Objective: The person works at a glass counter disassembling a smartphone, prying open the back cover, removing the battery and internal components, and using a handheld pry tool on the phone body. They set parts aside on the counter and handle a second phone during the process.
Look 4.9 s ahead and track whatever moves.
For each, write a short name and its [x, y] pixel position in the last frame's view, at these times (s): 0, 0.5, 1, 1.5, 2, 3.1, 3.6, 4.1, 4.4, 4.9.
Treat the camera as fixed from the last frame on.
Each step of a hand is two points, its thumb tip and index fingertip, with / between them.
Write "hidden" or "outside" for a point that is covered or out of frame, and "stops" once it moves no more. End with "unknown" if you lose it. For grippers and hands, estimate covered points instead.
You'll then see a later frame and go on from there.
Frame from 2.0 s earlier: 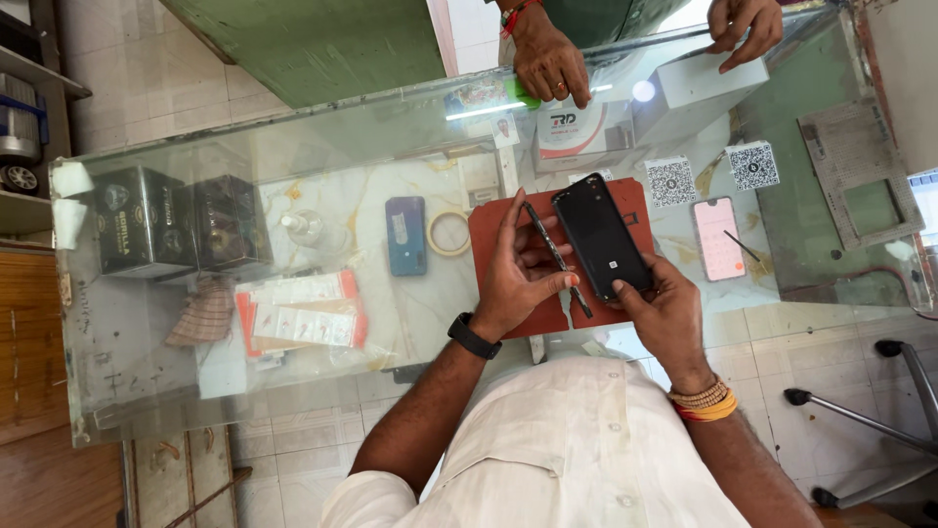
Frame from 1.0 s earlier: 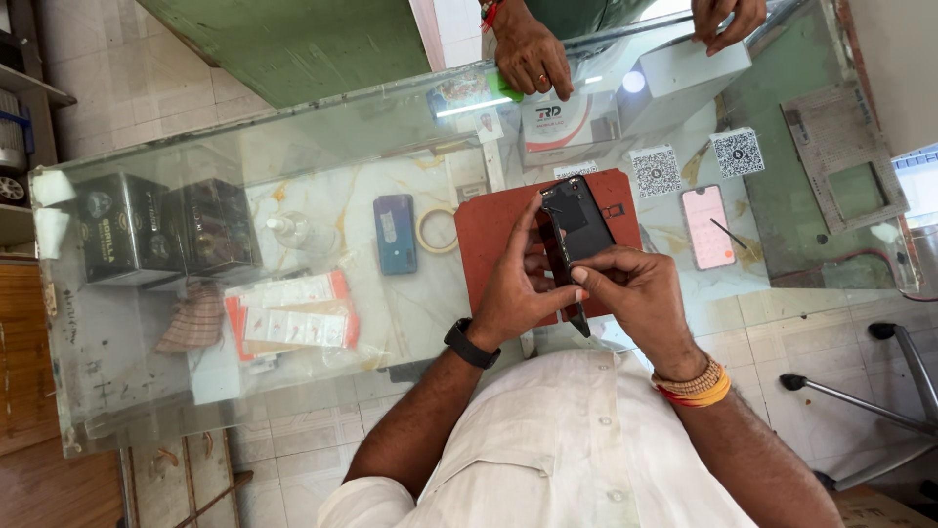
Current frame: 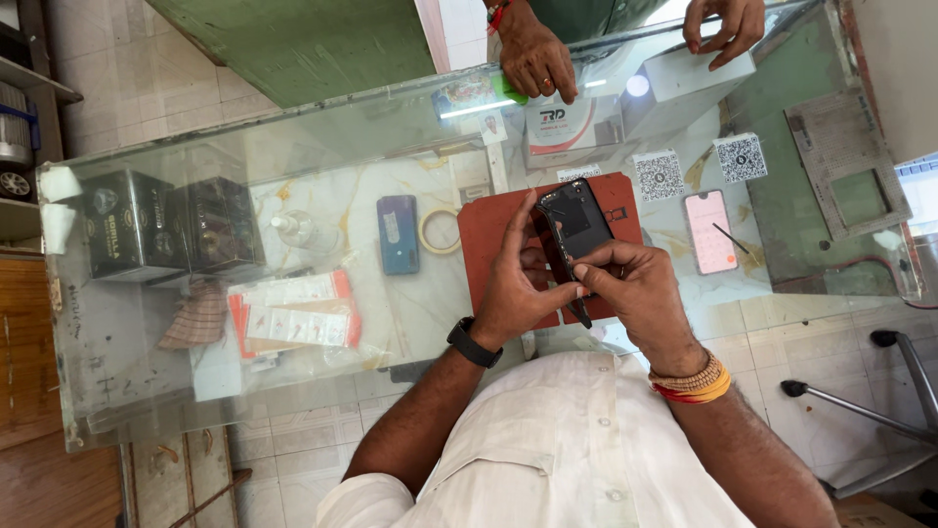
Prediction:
right hand: [582, 271]/[577, 268] [584, 272]/[581, 267] [583, 269]/[581, 266] [595, 260]/[593, 256] [580, 270]/[577, 264] stops

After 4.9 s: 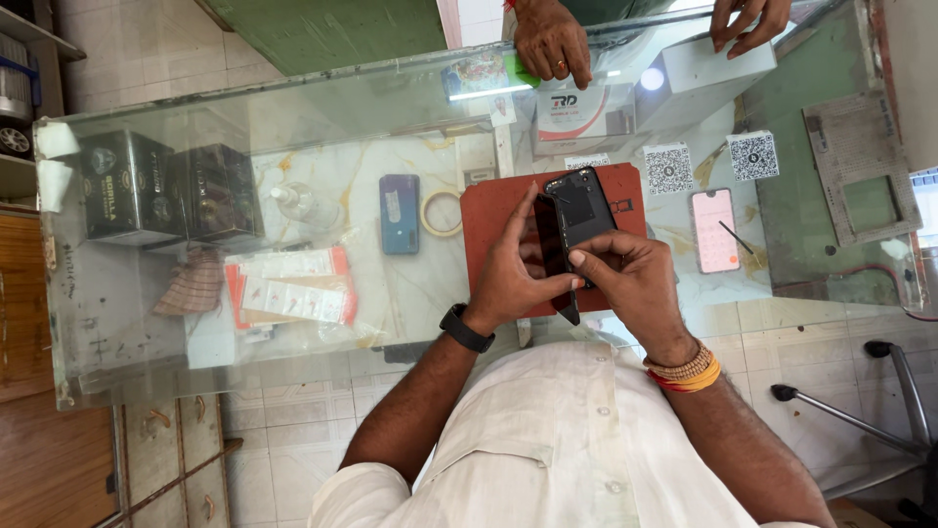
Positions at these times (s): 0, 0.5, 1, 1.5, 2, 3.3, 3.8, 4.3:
opened smartphone body: [557, 258] [563, 256] [562, 252] [564, 253] [561, 253] [546, 254] [526, 243] [525, 234]
black phone back cover: [585, 227] [585, 227] [585, 227] [585, 227] [585, 227] [585, 227] [585, 227] [631, 208]
left hand: [578, 281]/[531, 181] [577, 280]/[534, 182] [575, 275]/[533, 179] [576, 276]/[535, 176] [573, 282]/[536, 175] [555, 269]/[514, 185] [537, 258]/[489, 175] [538, 252]/[488, 167]
right hand: [578, 256]/[575, 254] [644, 233]/[631, 239] [663, 230]/[651, 236] [694, 228]/[685, 235] [700, 226]/[696, 249] [732, 241]/[851, 228] [646, 245]/[658, 246] [670, 235]/[678, 242]

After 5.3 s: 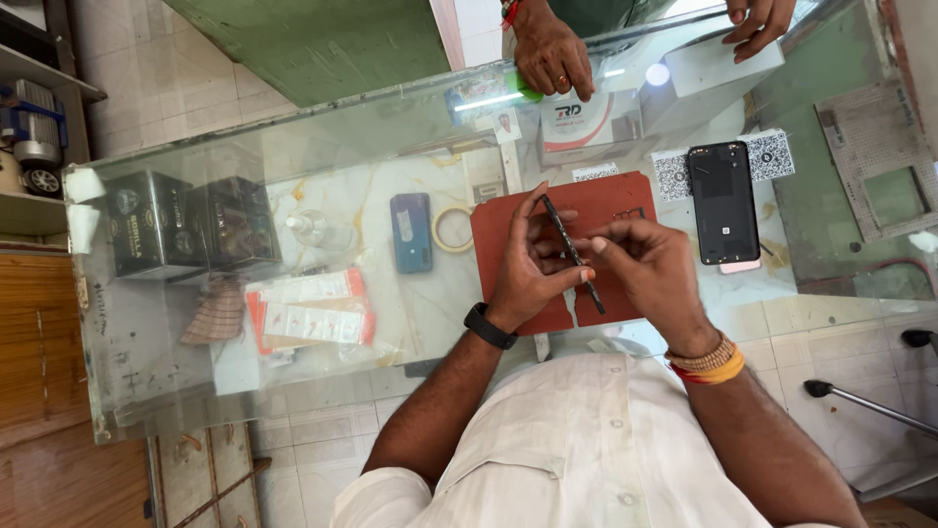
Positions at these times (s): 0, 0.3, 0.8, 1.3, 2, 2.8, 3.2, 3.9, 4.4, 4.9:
opened smartphone body: [573, 254] [576, 253] [575, 256] [568, 254] [565, 230] [554, 238] [551, 235] [543, 226] stops
black phone back cover: [723, 202] [723, 202] [723, 202] [723, 202] [723, 202] [723, 202] [723, 202] [723, 202] [748, 191] [748, 187]
left hand: [587, 272]/[543, 183] [591, 274]/[545, 184] [587, 269]/[551, 185] [573, 262]/[548, 190] [570, 241]/[552, 175] [561, 243]/[541, 174] [556, 236]/[537, 171] [545, 229]/[525, 169] [541, 234]/[514, 171] [551, 240]/[520, 173]
right hand: [598, 241]/[595, 235] [584, 243]/[578, 239] [587, 244]/[578, 236] [616, 260]/[629, 266] [610, 276]/[623, 280] [932, 427]/outside outside [707, 261]/[744, 253] [721, 239]/[740, 227] [678, 217]/[683, 217]

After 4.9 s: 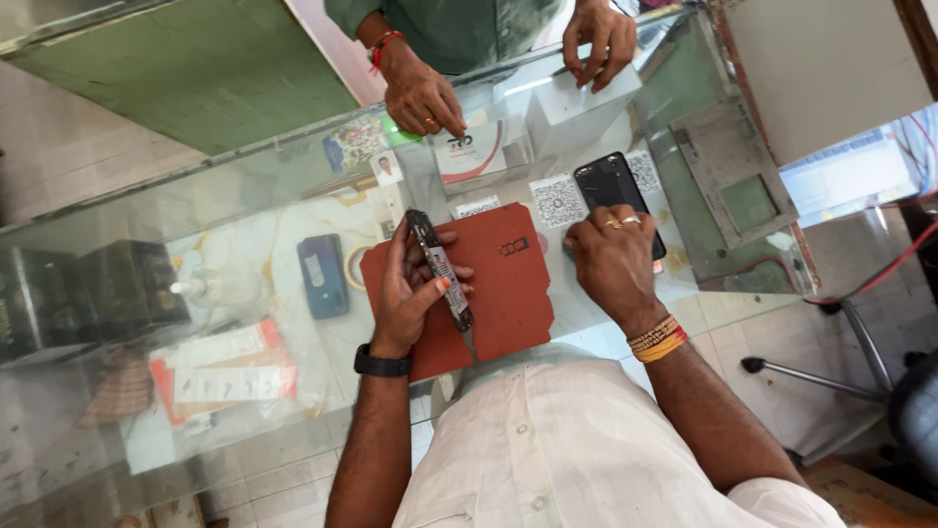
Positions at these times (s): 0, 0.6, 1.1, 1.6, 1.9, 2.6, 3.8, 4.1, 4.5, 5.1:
opened smartphone body: [440, 270] [440, 272] [445, 271] [451, 265] [452, 265] [454, 264] [465, 258] [463, 259] stops
left hand: [443, 279]/[412, 212] [442, 279]/[412, 214] [452, 279]/[413, 212] [458, 275]/[417, 206] [458, 276]/[415, 208] [460, 271]/[416, 203] [471, 265]/[430, 199] [469, 265]/[430, 202] stops
right hand: [569, 239]/[573, 238] [708, 213]/[716, 238] [738, 266]/[751, 150] [822, 269]/[674, 184] [837, 257]/[689, 152] [500, 371]/[525, 289] [542, 295]/[618, 205] [557, 293]/[655, 187] [573, 294]/[682, 170] outside/[819, 415]

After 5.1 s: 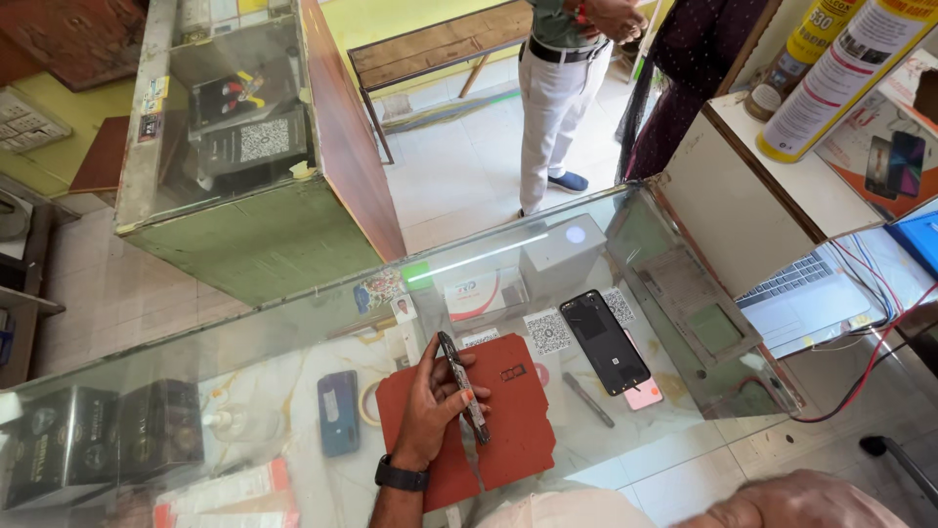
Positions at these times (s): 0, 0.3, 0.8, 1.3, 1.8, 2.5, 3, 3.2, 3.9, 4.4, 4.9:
opened smartphone body: [463, 387] [462, 389] [464, 387] [465, 386] [465, 388] [484, 355] [499, 347] [494, 341] [484, 323] stops
left hand: [467, 391]/[438, 335] [465, 394]/[437, 337] [466, 391]/[438, 335] [467, 388]/[437, 332] [468, 393]/[436, 335] [489, 358]/[461, 303] [501, 351]/[473, 301] [497, 345]/[479, 299] [489, 326]/[478, 291] [486, 322]/[471, 290] [483, 323]/[468, 289]
right hand: outside/[753, 483] outside/[827, 484] outside/[831, 442] [636, 401]/[690, 244] [589, 429]/[643, 252] [615, 395]/[655, 249] [498, 397]/[533, 382] [485, 400]/[521, 388] [471, 383]/[509, 363] [465, 380]/[499, 361] [463, 381]/[497, 360]

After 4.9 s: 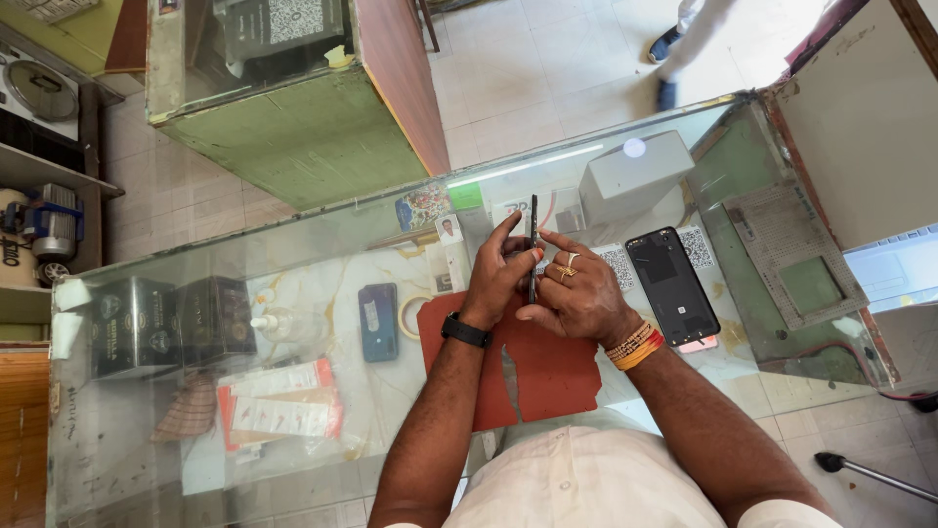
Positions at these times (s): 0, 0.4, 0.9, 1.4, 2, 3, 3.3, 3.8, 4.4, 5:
opened smartphone body: [532, 251] [532, 250] [531, 248] [526, 247] [527, 250] [529, 254] [531, 296] [517, 348] [501, 355] [473, 349]
left hand: [535, 251]/[520, 211] [534, 251]/[518, 211] [531, 248]/[514, 210] [525, 246]/[515, 209] [527, 251]/[514, 211] [530, 255]/[513, 208] [533, 302]/[518, 244] [519, 362]/[505, 296] [507, 372]/[486, 300] [480, 361]/[465, 300]
right hand: [511, 315]/[549, 296] [510, 315]/[549, 296] [511, 313]/[547, 296] [511, 311]/[544, 291] [513, 319]/[545, 292] [527, 317]/[575, 297] [625, 316]/[663, 348] [577, 375]/[590, 354] [583, 309]/[583, 290] [651, 329]/[656, 328]

